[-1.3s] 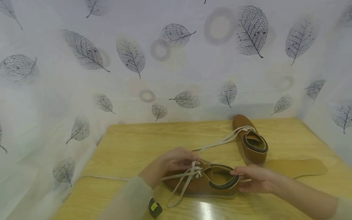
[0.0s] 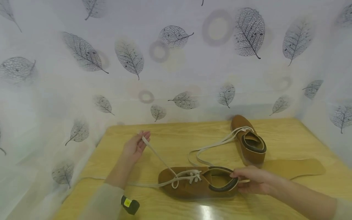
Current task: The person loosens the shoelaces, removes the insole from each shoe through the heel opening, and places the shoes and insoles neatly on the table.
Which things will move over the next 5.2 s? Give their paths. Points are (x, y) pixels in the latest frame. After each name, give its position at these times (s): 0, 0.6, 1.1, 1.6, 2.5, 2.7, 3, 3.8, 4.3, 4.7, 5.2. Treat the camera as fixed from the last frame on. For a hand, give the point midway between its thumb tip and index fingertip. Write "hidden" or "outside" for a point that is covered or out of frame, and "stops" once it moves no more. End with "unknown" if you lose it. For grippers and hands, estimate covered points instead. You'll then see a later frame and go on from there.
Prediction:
white shoelace: (175, 175) (165, 172) (164, 173) (163, 176) (163, 176) (163, 176) (163, 176) (193, 174) (163, 173) stops
left hand: (143, 131) (103, 142) (100, 160) (108, 161) (147, 169) (155, 177) (168, 183) (194, 177) (198, 177) (202, 177) (200, 179)

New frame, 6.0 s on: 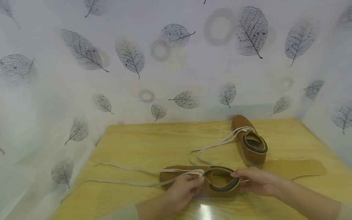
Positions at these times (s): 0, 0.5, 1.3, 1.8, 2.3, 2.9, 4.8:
white shoelace: (166, 177) (180, 171) (184, 162) (175, 157) (166, 163) (156, 168) (147, 183)
left hand: (203, 179) (196, 171) (180, 152) (162, 144) (132, 145) (101, 154) (127, 157)

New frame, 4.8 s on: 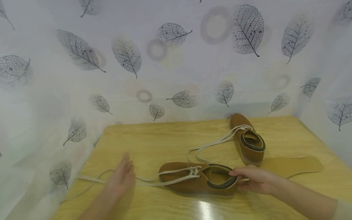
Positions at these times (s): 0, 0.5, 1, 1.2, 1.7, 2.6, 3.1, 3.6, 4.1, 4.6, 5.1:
tan insole: (218, 178) (218, 178) (218, 178) (218, 178) (218, 178) (218, 178) (216, 179) (214, 179) (219, 175) (220, 171) (225, 170)
left hand: (125, 157) (168, 164) (190, 177) (192, 176) unknown
right hand: (231, 176) (230, 176) (230, 176) (230, 177) (229, 175) (217, 176) unknown

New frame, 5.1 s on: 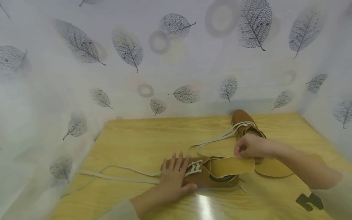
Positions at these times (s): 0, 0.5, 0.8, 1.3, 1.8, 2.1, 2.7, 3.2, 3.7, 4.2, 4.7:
tan insole: (227, 167) (231, 167) (232, 168) (227, 169) (232, 166) (239, 164) (254, 167) (257, 164) (284, 162) (310, 171) (318, 186)
right hand: (237, 158) (249, 159) (249, 159) (235, 175) (239, 174) (248, 173) (245, 173) (240, 174) (268, 168) (295, 173) (305, 188)

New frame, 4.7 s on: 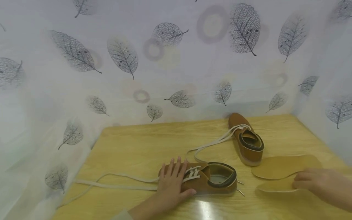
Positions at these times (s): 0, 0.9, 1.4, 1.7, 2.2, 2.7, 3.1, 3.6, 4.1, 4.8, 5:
brown leather shoe: (198, 178) (198, 178) (198, 179) (198, 179) (198, 179) (198, 179) (198, 179) (199, 176) (202, 173) (212, 163) (215, 162)
tan insole: (303, 183) (298, 190) (299, 194) stops
left hand: (191, 176) (190, 176) (194, 178) (198, 185) (205, 193) (217, 198) (223, 187) (219, 188) (217, 185) (214, 171) (213, 170)
right hand: (300, 188) (300, 202) unknown

